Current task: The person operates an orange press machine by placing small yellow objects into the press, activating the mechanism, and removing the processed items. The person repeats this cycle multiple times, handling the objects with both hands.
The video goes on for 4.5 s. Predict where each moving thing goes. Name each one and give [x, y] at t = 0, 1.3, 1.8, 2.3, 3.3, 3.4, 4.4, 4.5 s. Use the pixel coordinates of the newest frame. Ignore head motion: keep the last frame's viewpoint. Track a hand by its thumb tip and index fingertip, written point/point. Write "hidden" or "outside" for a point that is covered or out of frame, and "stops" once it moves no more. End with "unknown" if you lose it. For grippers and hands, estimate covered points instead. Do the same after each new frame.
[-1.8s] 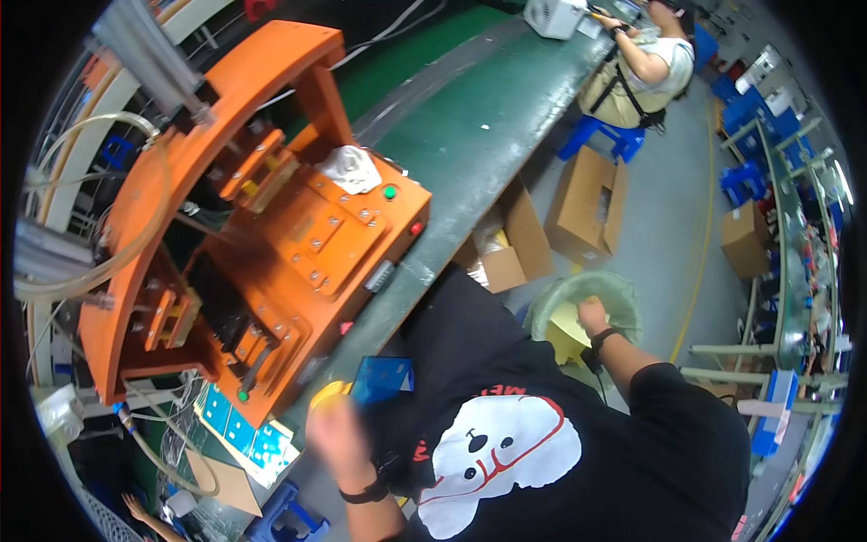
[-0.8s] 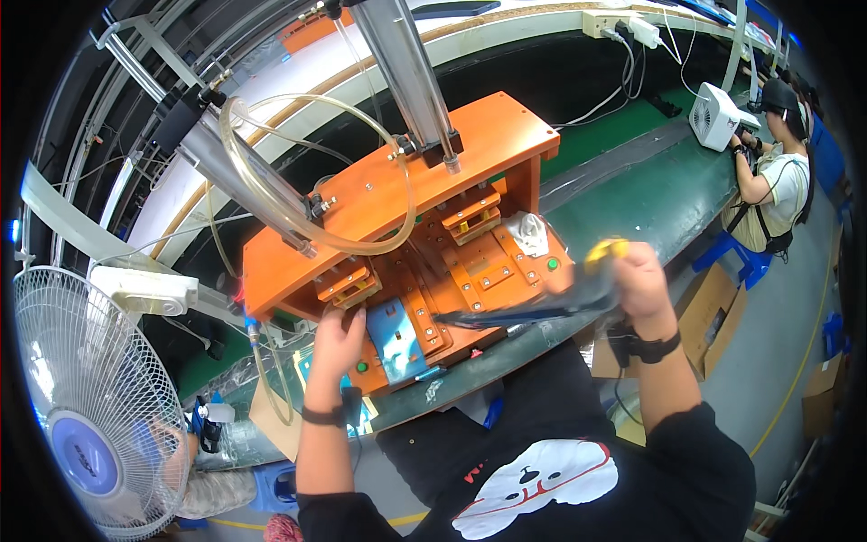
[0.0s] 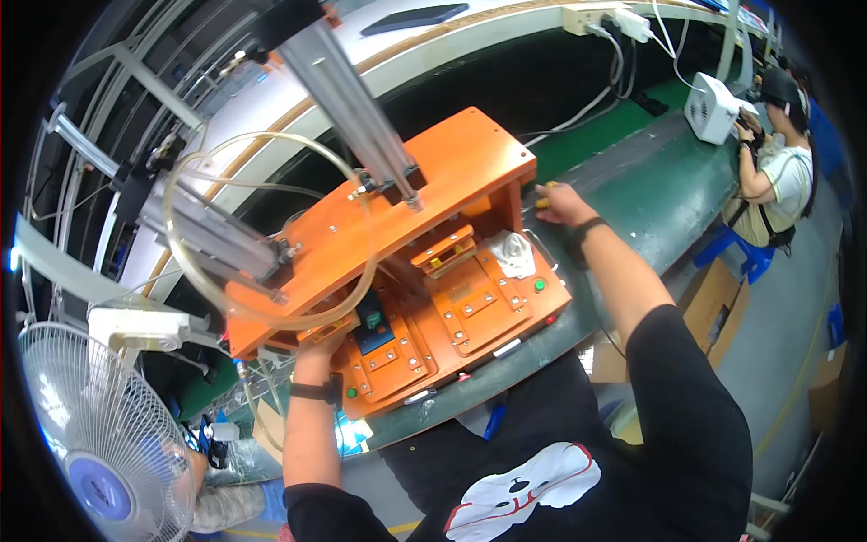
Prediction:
left hand: [349, 311]/[339, 302] [533, 441]/[523, 435] [514, 425]/[515, 427] [537, 429]/[533, 428] [533, 422]/[532, 423] [537, 426]/[535, 426] [529, 416]/[533, 417] [535, 420]/[537, 418]
right hand: [538, 186]/[539, 192] [426, 388]/[433, 387] [444, 350]/[432, 355] [445, 352]/[442, 350] [461, 337]/[459, 343] [460, 336]/[460, 345] [459, 330]/[452, 329] [459, 331]/[454, 331]

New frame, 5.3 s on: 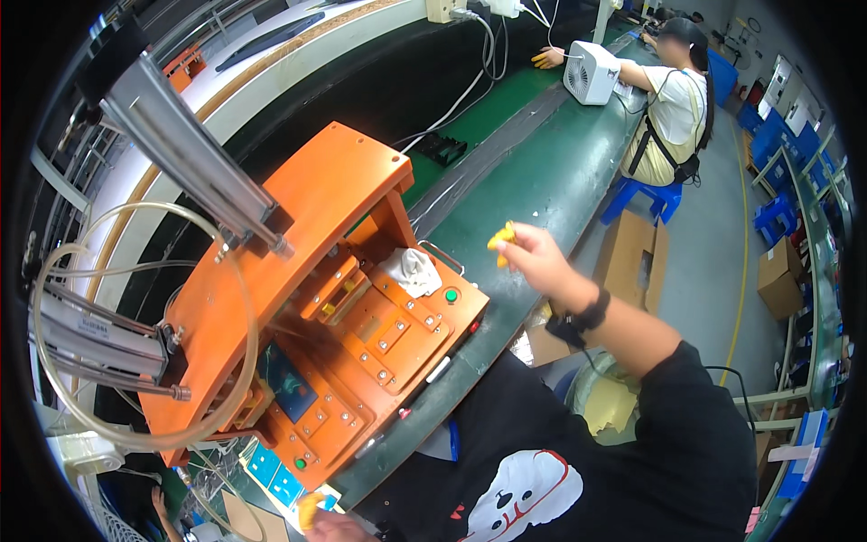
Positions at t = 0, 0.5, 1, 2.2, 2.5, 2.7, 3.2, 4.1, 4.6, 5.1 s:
black plastic frame: [440, 148] [431, 162] [489, 188] [276, 427] [276, 425] [278, 425] [299, 427] [299, 427] [299, 427] [293, 406]
blue adhesive film: [286, 486] [286, 486] [286, 486] [286, 486] [286, 486] [286, 486] [305, 505] [304, 502] outside [394, 516]
left hand: [321, 523]/[307, 496] [278, 478]/[270, 452] [293, 472]/[277, 440] [350, 478]/[322, 478] [349, 481]/[322, 479] [347, 480]/[322, 479] [338, 484]/[317, 482] [304, 491]/[292, 488] outside [363, 515]/[357, 492]
right hand: [496, 244]/[491, 249] [449, 180]/[441, 162] [515, 174]/[506, 170] [340, 456]/[314, 434] [338, 455]/[308, 431] [340, 453]/[311, 431] [370, 531]/[329, 522] [372, 508]/[352, 497] [385, 532]/[364, 523] [344, 445]/[335, 438]

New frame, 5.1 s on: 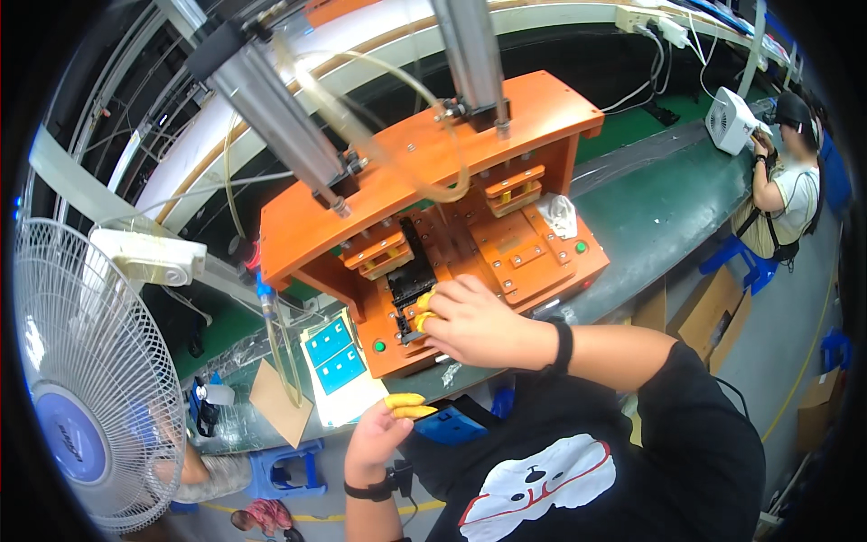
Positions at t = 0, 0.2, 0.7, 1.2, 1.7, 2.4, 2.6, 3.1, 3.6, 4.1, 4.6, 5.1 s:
black plastic frame: [412, 285] [411, 285] [646, 242] [630, 200] [557, 187] hidden hidden hidden hidden hidden hidden hidden
black plastic frame: [660, 112] [660, 112] [660, 112] [660, 112] [660, 112] [660, 112] [660, 112] [660, 112] [660, 112] [660, 112] [660, 112] [593, 140]
blue adhesive film: hidden hidden [631, 237] [619, 192] hidden hidden hidden hidden hidden hidden hidden hidden
blue adhesive film: [451, 424] [427, 390] [401, 290] [395, 281] [398, 283] [411, 275] stops
left hand: [410, 421]/[415, 398] [388, 374]/[388, 350] [369, 267]/[360, 251] [369, 270]/[358, 255] [388, 275]/[375, 253] [423, 330]/[400, 301] [421, 330]/[396, 301] [409, 341]/[385, 310] [411, 343]/[383, 330] [399, 349]/[375, 332] [393, 343]/[375, 317] [401, 342]/[389, 319]
right hand: [438, 339]/[435, 328] [441, 325]/[439, 320] [700, 266]/[689, 256] [665, 233]/[657, 230] [553, 168]/[557, 175] [613, 267]/[612, 247] [607, 278]/[611, 252] [602, 279]/[608, 258] [603, 279]/[609, 259] [600, 279]/[604, 260] [600, 277]/[606, 264] [595, 167]/[590, 149]

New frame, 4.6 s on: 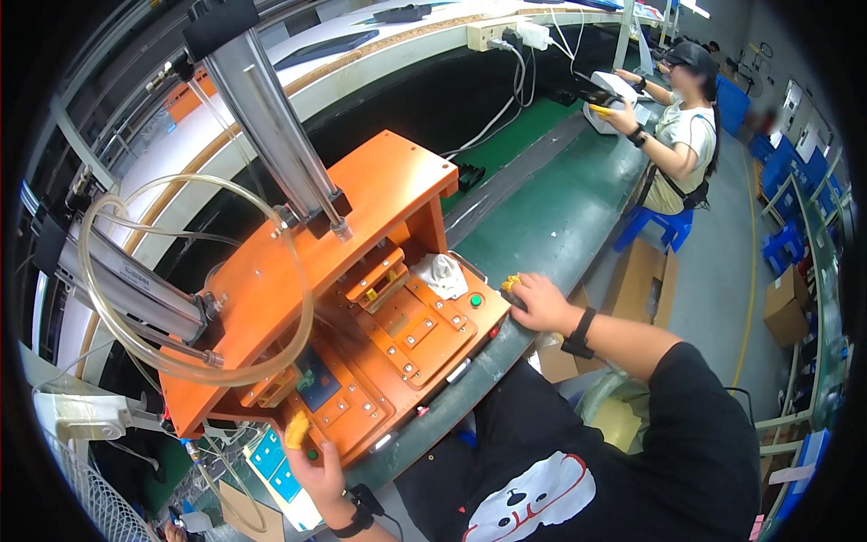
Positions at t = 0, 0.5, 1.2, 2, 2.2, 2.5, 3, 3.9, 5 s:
black plastic frame: [467, 176] [468, 175] [515, 250] [297, 424] [297, 422] [305, 411] [321, 415] [321, 415] [313, 402]
blue adhesive film: [286, 480] [286, 480] [286, 480] [286, 480] [286, 480] [286, 480] [286, 480] [291, 472] [362, 479]
left hand: [325, 442]/[300, 422] [331, 443]/[312, 423] [336, 440]/[314, 422] [321, 436]/[304, 416] [321, 441]/[301, 419] [323, 440]/[296, 419] [348, 464]/[313, 449] [311, 463]/[293, 464] [318, 460]/[306, 438]
right hand: [513, 309]/[514, 294] [480, 198]/[470, 180] [576, 219]/[565, 208] [365, 435]/[354, 423] [357, 433]/[330, 409] [366, 442]/[338, 411] [420, 513]/[403, 506] [392, 504]/[367, 499] [356, 422]/[360, 410]

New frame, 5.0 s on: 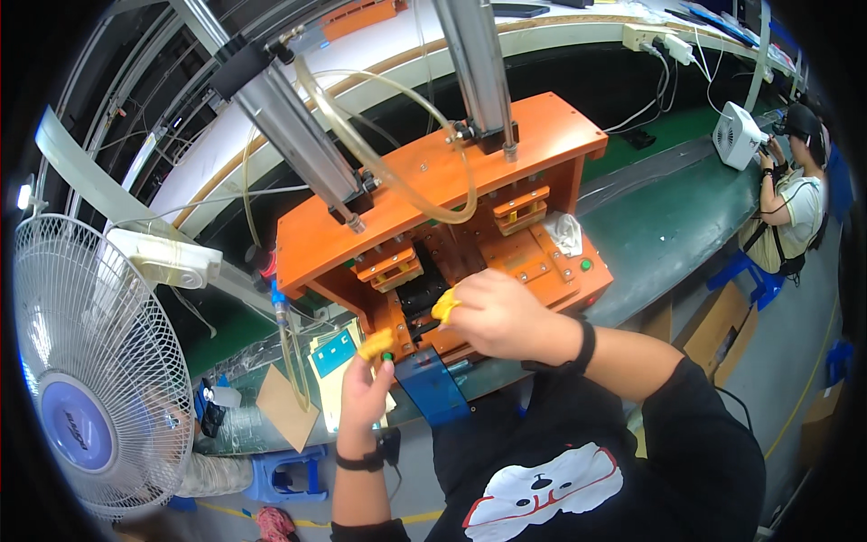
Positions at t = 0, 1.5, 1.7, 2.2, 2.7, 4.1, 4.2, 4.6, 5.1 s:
black plastic frame: [424, 298] [604, 195] [554, 179] hidden hidden hidden hidden hidden hidden
black plastic frame: [637, 137] [637, 137] [637, 137] [603, 143] [596, 154] [391, 311] [393, 311] [406, 308] [427, 308]
blue adhesive film: [432, 388] [431, 274] [439, 269] [439, 269] [439, 269] hidden hidden hidden hidden
left hand: [392, 363]/[390, 341] [396, 315]/[389, 295] [393, 346]/[381, 324] [391, 356]/[373, 332] [393, 355]/[378, 333] [401, 344]/[393, 324] [401, 344]/[393, 324] [402, 345]/[394, 324] [404, 376]/[391, 358]
right hand: [453, 329]/[461, 320] [632, 214]/[626, 215] [563, 192]/[566, 193] [615, 172]/[609, 157] [598, 180]/[595, 172] [449, 351]/[446, 342] [450, 349]/[445, 339] [438, 359]/[433, 332] [485, 430]/[490, 409]

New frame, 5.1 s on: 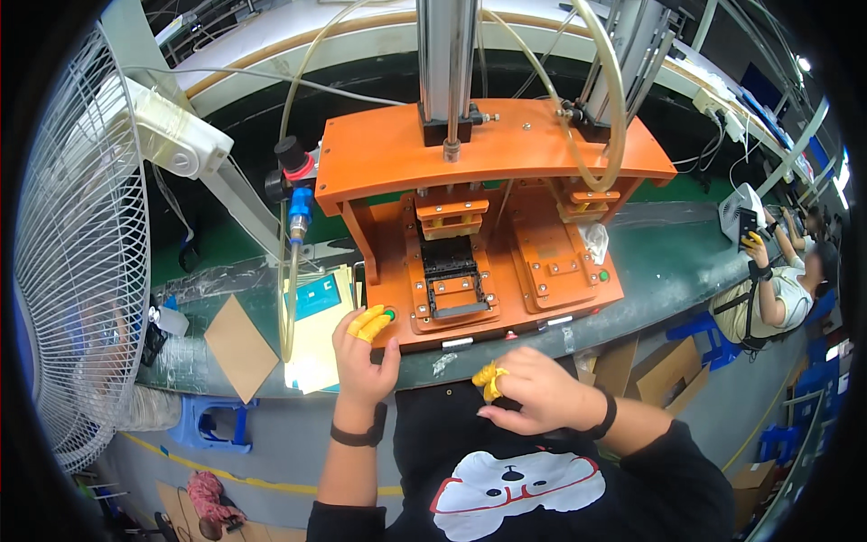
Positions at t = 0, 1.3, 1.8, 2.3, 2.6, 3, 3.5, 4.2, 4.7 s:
black plastic frame: [451, 271] [451, 271] [451, 271] [451, 271] [451, 271] [451, 271] [451, 271] [455, 250] [642, 297]
blue adhesive film: [314, 297] [314, 297] [312, 311] [353, 388] [420, 370] [463, 397] [513, 391] [472, 393] [423, 272]
pale yellow backing sheet: [318, 335] [316, 331] [308, 340] [384, 409] [426, 394] [590, 361] [594, 465] hidden hidden
left hand: [395, 341]/[387, 318] [341, 365]/[333, 359] [312, 382]/[305, 374] [409, 434]/[391, 412] [419, 404]/[414, 391] [398, 373]/[405, 351] [467, 380]/[467, 370] [425, 380]/[424, 360] [395, 235]/[397, 219]
right hand: [486, 415]/[497, 393] [460, 416]/[461, 403] [406, 415]/[410, 406] [391, 400]/[398, 404] [436, 406]/[447, 402] [608, 370]/[603, 369] [615, 463]/[616, 467] [461, 309]/[469, 301] [703, 318]/[690, 313]

